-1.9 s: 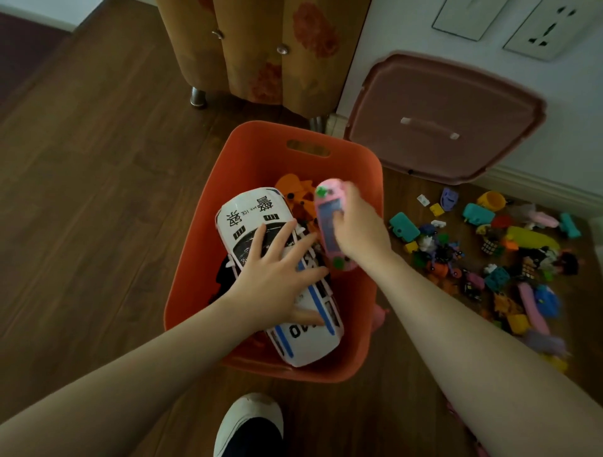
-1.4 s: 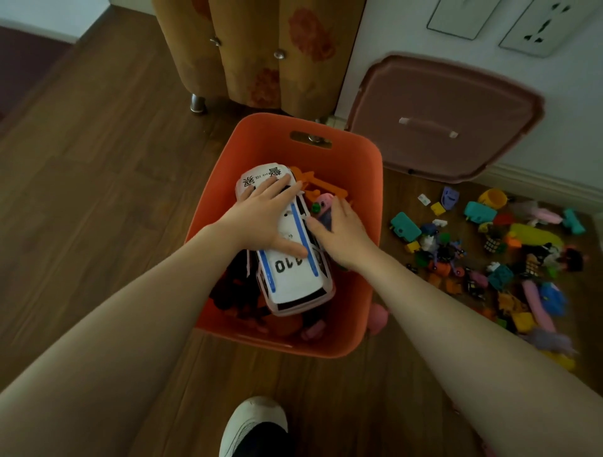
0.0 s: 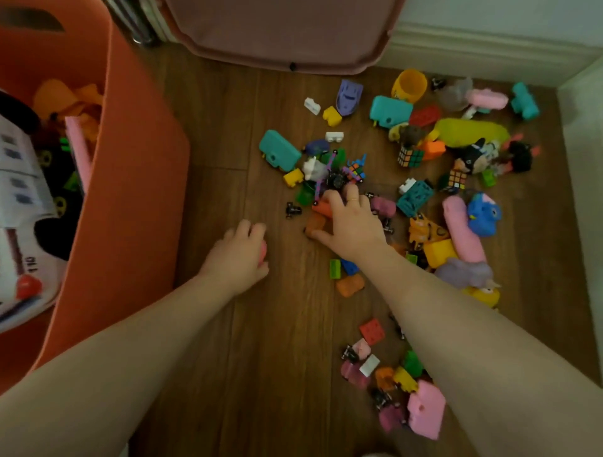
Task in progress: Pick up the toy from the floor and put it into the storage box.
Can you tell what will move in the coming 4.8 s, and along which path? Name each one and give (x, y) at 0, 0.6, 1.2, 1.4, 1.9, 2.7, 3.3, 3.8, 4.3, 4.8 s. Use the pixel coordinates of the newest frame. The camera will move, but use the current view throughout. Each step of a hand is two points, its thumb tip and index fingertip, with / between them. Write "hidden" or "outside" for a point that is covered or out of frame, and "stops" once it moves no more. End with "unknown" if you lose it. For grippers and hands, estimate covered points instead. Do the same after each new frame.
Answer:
pink pig figure: (261, 251) (255, 245) (244, 235) (53, 152) (69, 134) (43, 139) stops
green translucent toy car: (306, 193) (316, 222) (257, 166) (35, 50) hidden hidden hidden hidden hidden hidden
orange block and small toy car bunch: (320, 213) (345, 248) (320, 217) (168, 143) (30, 96) hidden hidden hidden hidden hidden
small green brick: (335, 269) (335, 269) (335, 269) (335, 269) (335, 269) (335, 269) (335, 269) (323, 272) (309, 277) (293, 282)
blue brick and orange piece: (351, 278) (351, 278) (351, 278) (351, 278) (351, 278) (351, 278) (343, 290) (347, 295) (360, 288) (346, 289)
left hand: (268, 262)/(266, 223) (306, 224)/(305, 209) (253, 190)/(269, 184) (39, 79)/(44, 64) (16, 87)/(54, 96) (297, 243)/(319, 198) (314, 272)/(332, 229) (329, 273)/(337, 245) (283, 267)/(291, 252) (313, 287)/(312, 286)
right hand: (310, 231)/(325, 192) (347, 252)/(350, 229) (307, 206)/(292, 196) (146, 130)/(129, 125) outside/(33, 98) (391, 270)/(387, 266) (339, 298)/(349, 258) (344, 306)/(348, 271) (375, 279)/(367, 255) (342, 302)/(348, 290)

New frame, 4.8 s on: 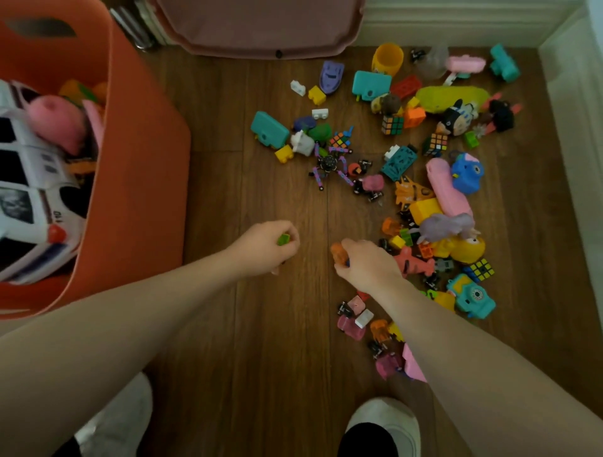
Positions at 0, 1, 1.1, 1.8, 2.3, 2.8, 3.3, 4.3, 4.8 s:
blue brick and orange piece: (339, 253) (43, 96) (69, 107) hidden hidden hidden hidden hidden hidden
pink translucent toy car: (351, 326) (351, 326) (351, 326) (351, 326) (351, 326) (357, 333) (330, 293) (273, 236) (294, 261)
red and white bricks: (361, 307) (361, 307) (361, 307) (361, 307) (359, 303) (368, 310) (350, 303) (327, 305) (327, 312)
left hand: (302, 243)/(302, 244) (25, 85)/(37, 50) (50, 106)/(67, 73) (272, 253)/(298, 234) (278, 262)/(284, 254) (368, 333)/(361, 300) (339, 297)/(325, 289) (283, 229)/(270, 263) (302, 257)/(293, 284)
right hand: (334, 262)/(340, 252) (24, 21)/(61, 69) (83, 36)/(95, 88) (363, 298)/(362, 275) (359, 297)/(358, 273) (381, 292)/(384, 286) (354, 304)/(353, 279) (330, 295)/(325, 272) (317, 298)/(344, 265)

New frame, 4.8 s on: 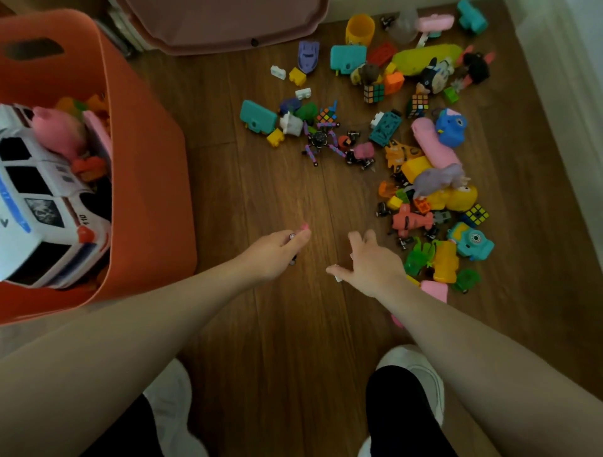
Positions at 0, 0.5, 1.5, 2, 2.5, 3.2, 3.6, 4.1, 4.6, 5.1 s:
red and white bricks: (339, 277) (345, 254) (86, 130) (90, 171) stops
yellow brick and orange car bunch: (395, 283) (395, 283) (395, 283) (395, 283) (395, 283) (409, 277) (370, 251) (275, 190) outside (39, 77)
yellow toy camera and green frog: (435, 260) (435, 260) (435, 260) (435, 260) (434, 253) (448, 247) (437, 260) (351, 185) (66, 98) (106, 92)
left hand: (308, 226)/(304, 254) (306, 216)/(296, 248) (83, 166)/(64, 136) (247, 202)/(263, 175) (366, 264)/(388, 244) (413, 302)/(423, 265) (394, 288)/(390, 273) (316, 201)/(300, 197) outside (45, 75)/(47, 51)
right hand: (328, 265)/(349, 232) (339, 243)/(337, 245) (64, 69)/(66, 102) (286, 156)/(281, 163) (413, 309)/(408, 243) (455, 268)/(442, 243) (443, 252)/(448, 239) (340, 168)/(351, 157) (18, 73)/outside (76, 92)/(82, 67)

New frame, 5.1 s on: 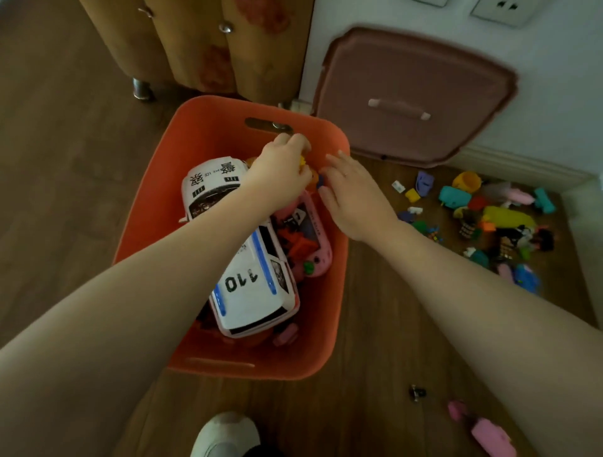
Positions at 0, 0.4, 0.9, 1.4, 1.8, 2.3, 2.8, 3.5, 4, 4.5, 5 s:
pink toy camera: (494, 438) (494, 438) (494, 438) (477, 444) (473, 410) (505, 392) (501, 388) (508, 418) (488, 393) (474, 391) (450, 322)
teal toy camera: (547, 389) (547, 389) (547, 389) (547, 389) (547, 389) (547, 389) (547, 389) (547, 389) (543, 386) (507, 396) (490, 317)
left hand: (306, 164)/(306, 144) (430, 232)/(454, 199) (433, 376)/(453, 368) (428, 390)/(433, 377) (438, 387)/(448, 384) (481, 424)/(490, 388) (500, 405)/(484, 395) (554, 398)/(551, 386) (539, 391)/(530, 377) (524, 390)/(521, 380) (510, 319)/(511, 308)
right hand: (319, 182)/(319, 161) (437, 250)/(436, 229) (463, 377)/(454, 367) (448, 398)/(440, 378) (502, 383)/(485, 366) (544, 421)/(542, 403) (543, 420)/(539, 395) (558, 388)/(532, 375) (551, 388)/(562, 369) (514, 407)/(525, 387) (509, 293)/(494, 303)

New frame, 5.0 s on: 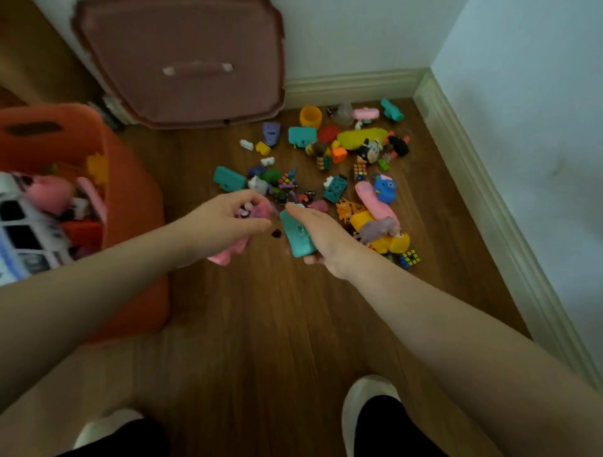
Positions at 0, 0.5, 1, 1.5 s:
pink toy camera: (229, 249) outside (38, 195) hidden
teal toy camera: (298, 233) (69, 175) (105, 186) (116, 173)
left hand: (274, 226)/(279, 216) outside/(11, 202) (41, 195)/(48, 169) (88, 181)/(106, 135)
right hand: (286, 204)/(284, 218) (6, 148)/(33, 172) (80, 193)/(90, 158) (137, 139)/(138, 131)

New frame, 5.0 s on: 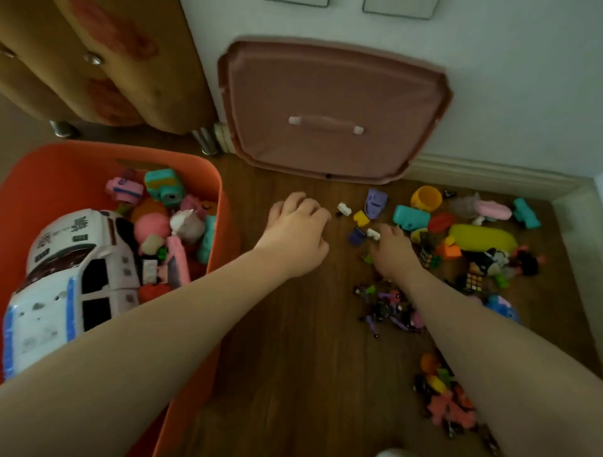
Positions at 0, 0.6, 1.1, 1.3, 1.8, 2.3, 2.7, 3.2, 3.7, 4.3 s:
small white brick: (344, 209) (344, 206) (337, 232) (345, 228) (258, 214) (169, 228) hidden hidden hidden hidden
yellow, white and blue small pieces: (361, 219) (367, 223) (365, 242) (350, 238) (284, 223) (196, 221) (194, 214) (194, 214) hidden hidden
tiny black toy wheel: (328, 175) (328, 175) (328, 175) (328, 175) (328, 175) (328, 175) (328, 175) (328, 175) (332, 174) (431, 234)
left hand: (323, 232)/(329, 207) (339, 219)/(355, 203) (333, 229)/(337, 228) (346, 231)/(350, 223) (263, 222)/(268, 216) (159, 230)/(160, 194) (285, 187)/(295, 168) (306, 181)/(303, 180) (299, 171)/(297, 165) (371, 291)/(374, 258)
right hand: (372, 242)/(376, 232) (357, 236)/(356, 213) (364, 254)/(356, 239) (365, 257)/(362, 247) (277, 213)/(284, 209) (188, 220)/(186, 187) (323, 208)/(316, 206) (337, 179)/(336, 180) (330, 172)/(334, 178) (436, 225)/(423, 222)

